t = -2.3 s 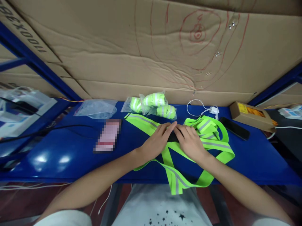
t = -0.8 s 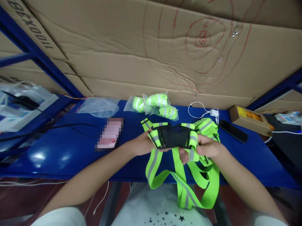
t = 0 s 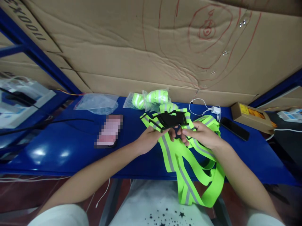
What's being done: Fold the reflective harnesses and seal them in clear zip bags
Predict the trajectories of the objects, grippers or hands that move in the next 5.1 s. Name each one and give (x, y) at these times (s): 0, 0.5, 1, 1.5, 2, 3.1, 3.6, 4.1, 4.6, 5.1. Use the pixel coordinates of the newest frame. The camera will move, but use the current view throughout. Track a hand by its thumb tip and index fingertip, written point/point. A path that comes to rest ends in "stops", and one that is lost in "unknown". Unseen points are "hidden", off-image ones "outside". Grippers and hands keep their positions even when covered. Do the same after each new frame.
neon green reflective harness with black buckle: (184, 149) (180, 152) (176, 149) (183, 139) (180, 137) (176, 144) (179, 135) (177, 138) stops
left hand: (175, 128)/(178, 134) (175, 129)/(175, 127) (171, 129)/(171, 116) (191, 124)/(194, 122) (175, 130)/(175, 126) (180, 130)/(183, 131) (163, 123)/(166, 102) (164, 110)/(161, 112) (167, 114)/(166, 116) (169, 116)/(169, 116)
right hand: (180, 132)/(178, 135) (171, 137)/(175, 143) (164, 126)/(165, 116) (180, 102)/(185, 97) (180, 101)/(187, 95) (169, 113)/(171, 102) (189, 97)/(189, 89) (188, 93)/(187, 87) (188, 96)/(187, 89) (180, 97)/(182, 91)

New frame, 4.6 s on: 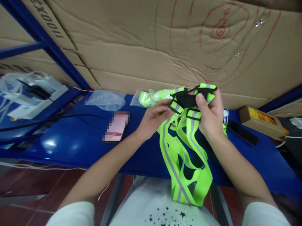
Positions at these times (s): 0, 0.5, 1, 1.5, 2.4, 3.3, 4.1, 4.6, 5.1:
neon green reflective harness with black buckle: (186, 138) (185, 139) (184, 139) (191, 131) (191, 135) (191, 132) (189, 136) (191, 135) (180, 128)
left hand: (175, 113)/(174, 115) (177, 116)/(176, 115) (177, 119)/(174, 111) (185, 113)/(169, 64) (198, 108)/(196, 105) unknown
right hand: (199, 96)/(198, 89) (190, 97)/(192, 91) (181, 108)/(185, 91) (198, 97)/(198, 84) (201, 99)/(200, 78) (201, 98)/(208, 76) (199, 106)/(198, 96) (205, 101)/(212, 91) (201, 106)/(191, 98)

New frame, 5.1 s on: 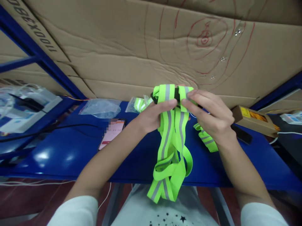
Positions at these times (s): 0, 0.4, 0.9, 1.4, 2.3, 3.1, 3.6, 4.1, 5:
neon green reflective harness with black buckle: (172, 133) (173, 134) (152, 85) (133, 77) (132, 77) (136, 88) (107, 91) (128, 82) (173, 135)
left hand: (180, 101)/(189, 90) (185, 115)/(189, 97) (157, 79)/(161, 68) (128, 63)/(117, 26) (118, 57)/(105, 11) (112, 52)/(121, 30) unknown
right hand: (191, 111)/(180, 103) (188, 107)/(187, 83) (167, 152)/(164, 139) (182, 138)/(180, 123) (192, 130)/(191, 128) (170, 145)/(162, 131) (190, 127)/(186, 132) (185, 125)/(184, 123) (178, 117)/(178, 117)

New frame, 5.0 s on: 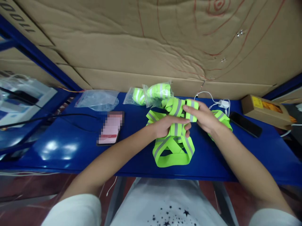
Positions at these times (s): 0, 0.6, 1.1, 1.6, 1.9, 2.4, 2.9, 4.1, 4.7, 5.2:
neon green reflective harness with black buckle: (176, 129) (174, 145) (179, 150) (183, 142) (177, 151) (178, 150) (178, 151) (179, 148) stops
left hand: (191, 121)/(188, 126) (169, 125)/(188, 147) (192, 151)/(199, 158) unknown
right hand: (182, 108)/(181, 109) (181, 137)/(176, 123) (192, 139)/(192, 123) (195, 129)/(195, 115) (189, 140)/(179, 130) (190, 140)/(183, 113) (183, 137)/(181, 128) (192, 135)/(178, 136) (189, 137)/(176, 130) (191, 143)/(179, 132)

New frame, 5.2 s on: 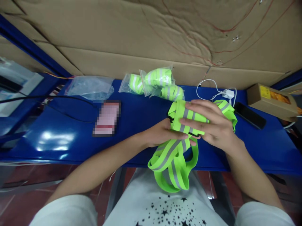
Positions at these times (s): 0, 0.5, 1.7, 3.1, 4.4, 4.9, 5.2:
neon green reflective harness with black buckle: (179, 139) (174, 125) (152, 103) (182, 135) (176, 129) (177, 127) (177, 126)
left hand: (190, 138)/(196, 132) (181, 114)/(188, 115) (152, 87)/(153, 87) (189, 134)/(188, 125) (185, 135)/(190, 128) (183, 125)/(189, 126) (178, 125)/(189, 123)
right hand: (194, 135)/(181, 123) (203, 131)/(217, 86) (183, 119)/(176, 111) (182, 127)/(182, 110) (200, 137)/(195, 93) (180, 121)/(181, 107) (186, 124)/(176, 115)

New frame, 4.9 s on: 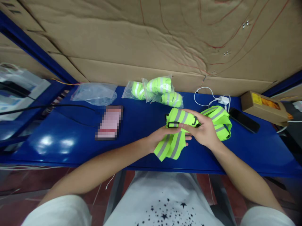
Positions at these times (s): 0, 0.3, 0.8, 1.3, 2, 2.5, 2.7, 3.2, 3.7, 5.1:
neon green reflective harness with black buckle: (176, 131) (177, 129) (179, 125) (176, 125) (180, 119) (178, 125) (180, 126) (195, 116) (191, 120) (202, 115)
clear zip bag: (94, 94) (94, 94) (94, 94) (94, 94) (94, 94) (94, 94) (94, 94) (92, 94) (61, 94) (163, 136)
left hand: (182, 129)/(188, 130) (178, 128)/(187, 126) (183, 129)/(185, 124) (183, 131)/(180, 122) (180, 126)/(174, 109) (181, 129)/(173, 109) (182, 129)/(173, 108) (108, 77)/(98, 74) (94, 83)/(87, 80) (171, 160)/(182, 127)
right hand: (179, 125)/(180, 112) (185, 128)/(176, 119) (187, 131)/(180, 111) (176, 124)/(176, 113) (177, 123)/(183, 114) (174, 132)/(175, 115) (173, 132)/(175, 117) (190, 117)/(195, 106) (188, 123)/(192, 109) (198, 114)/(202, 106)

